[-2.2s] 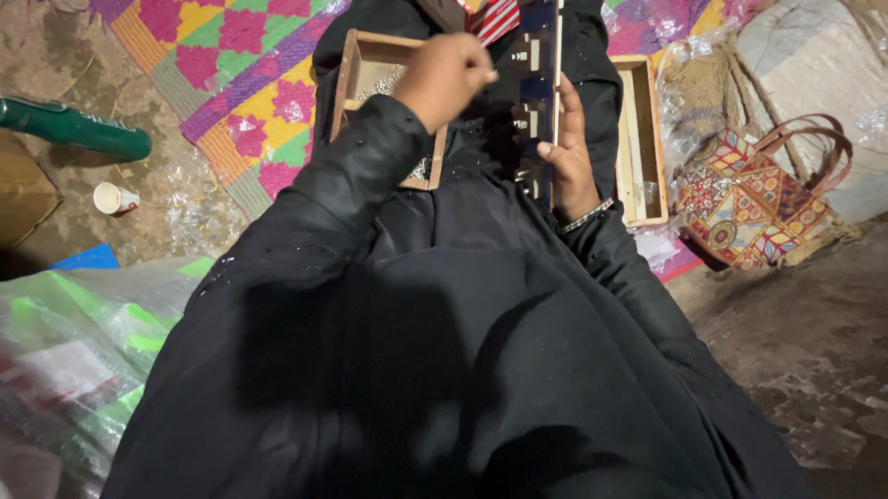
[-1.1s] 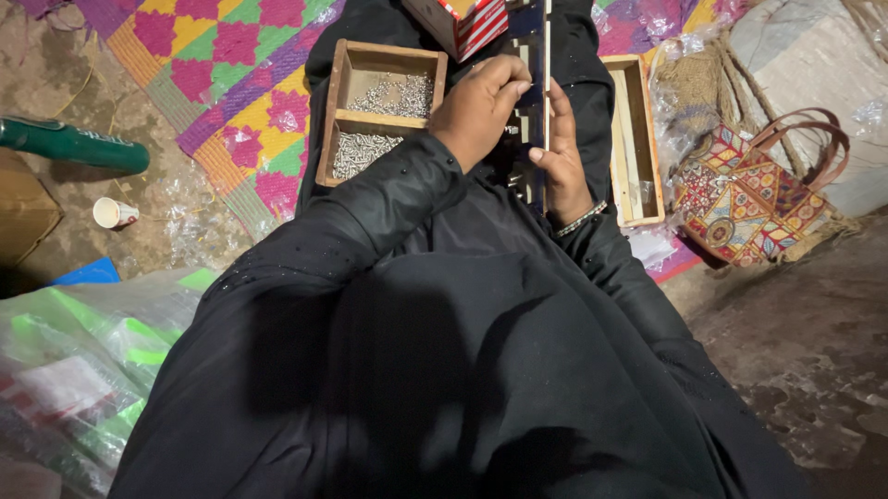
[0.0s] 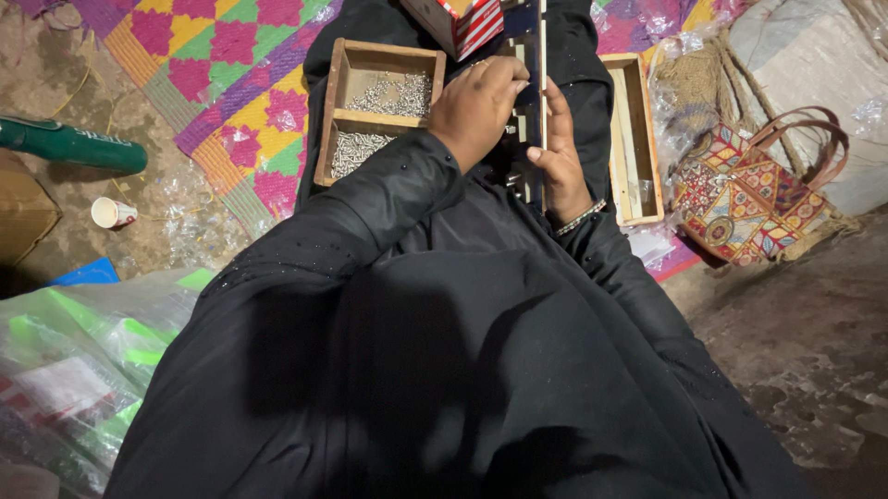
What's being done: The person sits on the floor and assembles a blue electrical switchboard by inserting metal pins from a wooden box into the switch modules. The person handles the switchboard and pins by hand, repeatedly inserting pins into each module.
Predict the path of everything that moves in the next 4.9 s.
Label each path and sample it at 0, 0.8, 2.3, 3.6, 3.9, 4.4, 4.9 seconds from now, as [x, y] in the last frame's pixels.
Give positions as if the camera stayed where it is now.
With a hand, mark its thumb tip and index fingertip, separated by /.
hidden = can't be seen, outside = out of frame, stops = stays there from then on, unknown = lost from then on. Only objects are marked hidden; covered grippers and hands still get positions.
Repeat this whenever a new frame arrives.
left hand: [521, 85]/[518, 75] [524, 91]/[522, 82] [521, 91]/[519, 83] [519, 91]/[520, 84] [519, 95]/[519, 84] [503, 109]/[522, 89] [502, 118]/[521, 91]

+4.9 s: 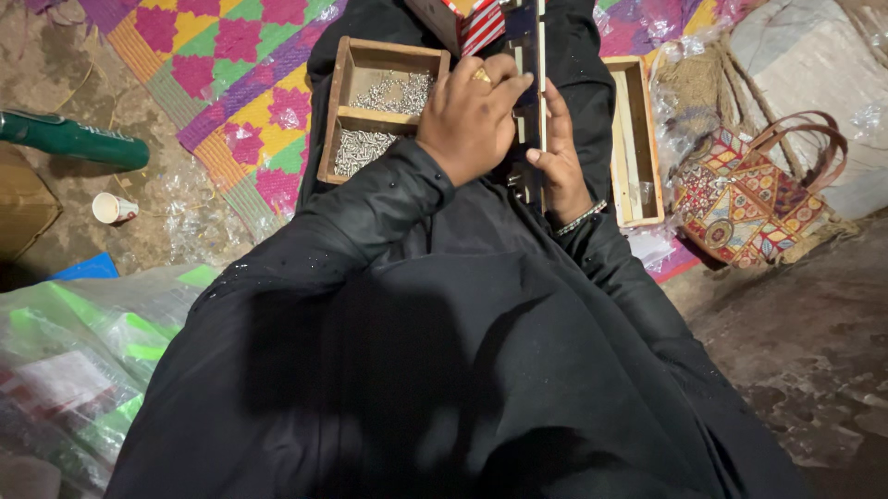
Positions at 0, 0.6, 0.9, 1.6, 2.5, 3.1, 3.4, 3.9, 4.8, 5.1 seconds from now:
left hand: [506, 118]/[525, 91] [443, 74]/[442, 70] [407, 100]/[397, 89] [404, 95]/[402, 88] [523, 106]/[516, 104] [520, 101]/[518, 99] [517, 100]/[513, 98] [512, 100]/[507, 96] [505, 119]/[520, 110] [498, 116]/[516, 105]
right hand: [530, 156]/[542, 81] [529, 160]/[544, 82] [531, 159]/[545, 82] [534, 158]/[547, 89] [533, 157]/[547, 99] [532, 159]/[542, 100] stops

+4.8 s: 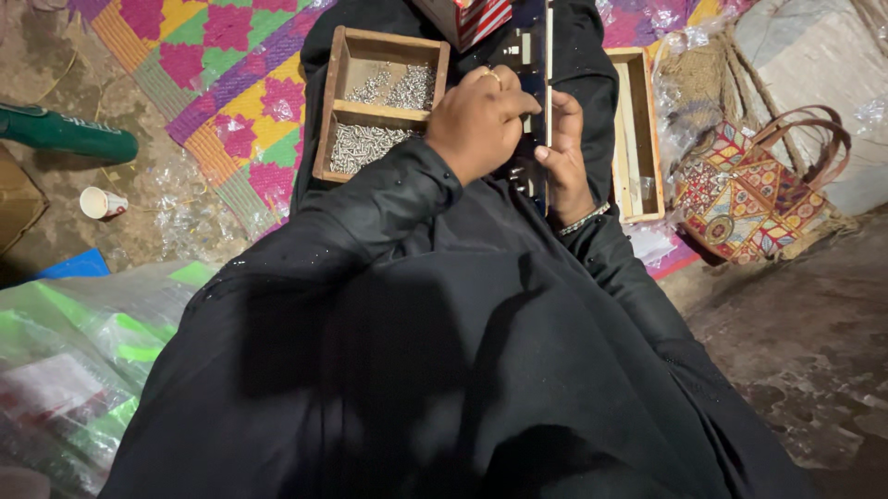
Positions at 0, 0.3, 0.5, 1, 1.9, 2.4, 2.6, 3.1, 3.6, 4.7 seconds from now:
blue electrical switchboard: [537, 91] [535, 92] [536, 92] [533, 89] [513, 83] [521, 78] stops
left hand: [516, 110]/[533, 101] [510, 107]/[528, 96] [512, 112]/[529, 102] [538, 92]/[499, 28] [526, 97]/[506, 47] [412, 76]/[397, 58] [414, 82]/[409, 73] [460, 83]/[453, 81] [521, 133]/[526, 128] [525, 133]/[525, 127]
right hand: [540, 150]/[553, 88] [536, 152]/[550, 90] [537, 154]/[548, 92] [532, 159]/[547, 94] [521, 184]/[544, 138] [530, 179]/[548, 137] [530, 177]/[549, 135] [537, 169]/[552, 126] stops

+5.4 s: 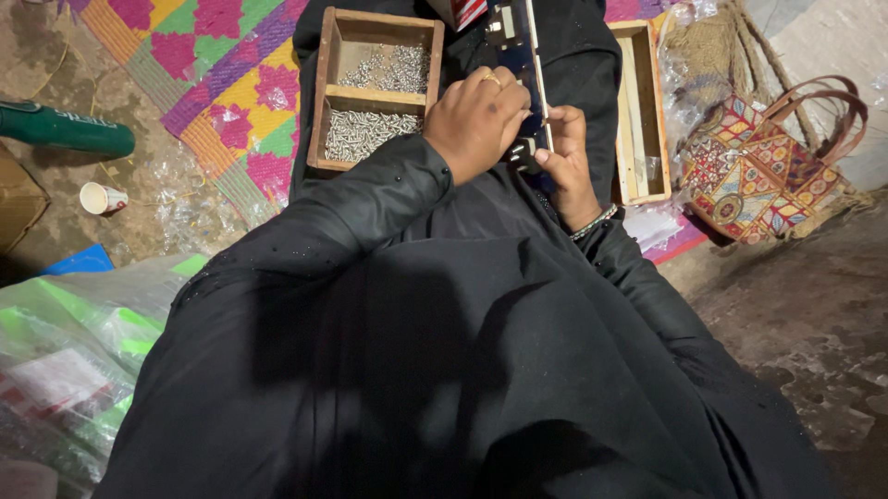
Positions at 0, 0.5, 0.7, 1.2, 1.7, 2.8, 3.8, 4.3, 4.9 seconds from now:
left hand: [525, 115]/[519, 106] [531, 121]/[530, 107] [527, 120]/[524, 112] [515, 115]/[523, 103] [507, 124]/[524, 111] [509, 133]/[526, 123] [398, 56]/[396, 52] [404, 66]/[404, 61] [463, 70]/[459, 65]

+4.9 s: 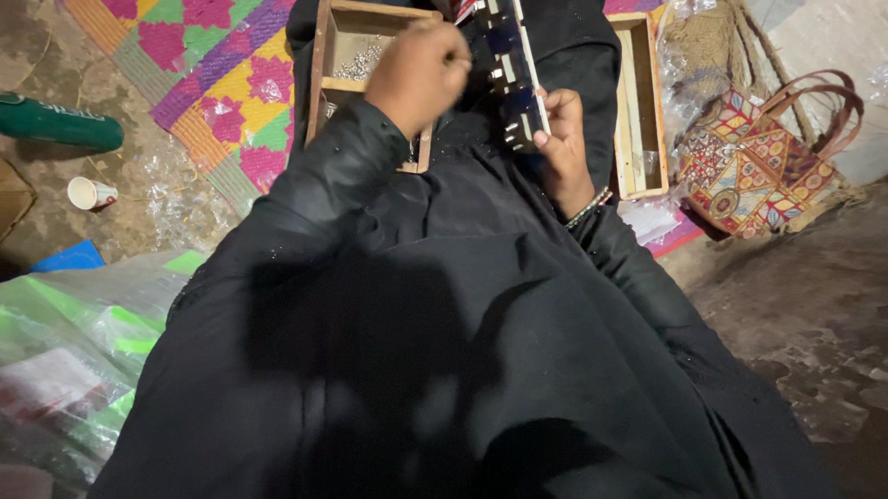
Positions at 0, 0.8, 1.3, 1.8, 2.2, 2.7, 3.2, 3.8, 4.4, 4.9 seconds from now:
left hand: [461, 63]/[457, 58] [518, 97]/[517, 93] [518, 100]/[512, 97] [521, 108]/[518, 104] [509, 112]/[521, 98] [507, 118]/[522, 100] [505, 114]/[515, 104] [407, 48]/[404, 42] [396, 144]/[371, 120] [375, 123]/[377, 116]
right hand: [539, 135]/[545, 99] [544, 120]/[538, 91] [544, 120]/[538, 91] [541, 123]/[536, 92] [543, 121]/[539, 92] [544, 121]/[538, 91] [543, 124]/[539, 90] [550, 122]/[543, 85] stops

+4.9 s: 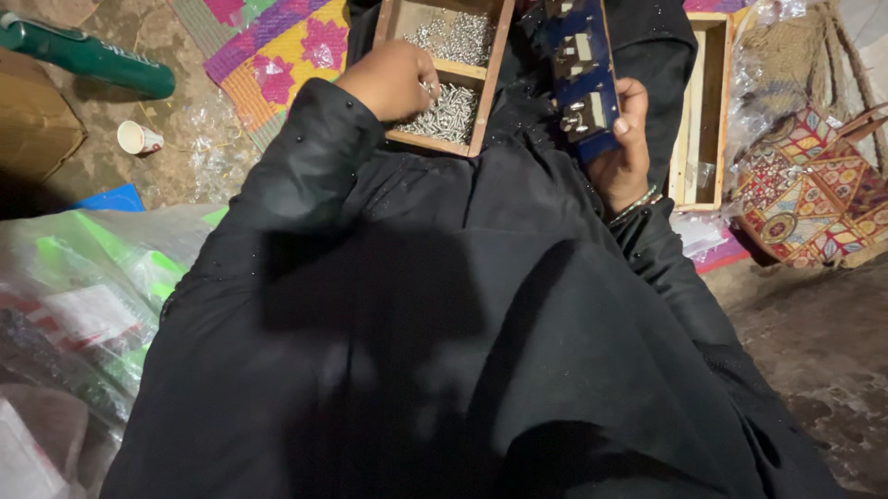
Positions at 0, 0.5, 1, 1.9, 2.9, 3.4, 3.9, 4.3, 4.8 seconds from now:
blue electrical switchboard: [577, 33] [579, 31] [579, 29] [576, 32] [577, 33] [576, 20] [578, 21] [580, 25] [589, 16]
small bunch of metal pins: [430, 91] [430, 88] [429, 85] [422, 90] [424, 88] [433, 99] [453, 10] hidden hidden
left hand: [427, 101]/[429, 94] [448, 114]/[454, 101] [428, 93]/[438, 88] [429, 44]/[438, 73] [431, 47]/[448, 73] [437, 93]/[442, 89] outside outside outside

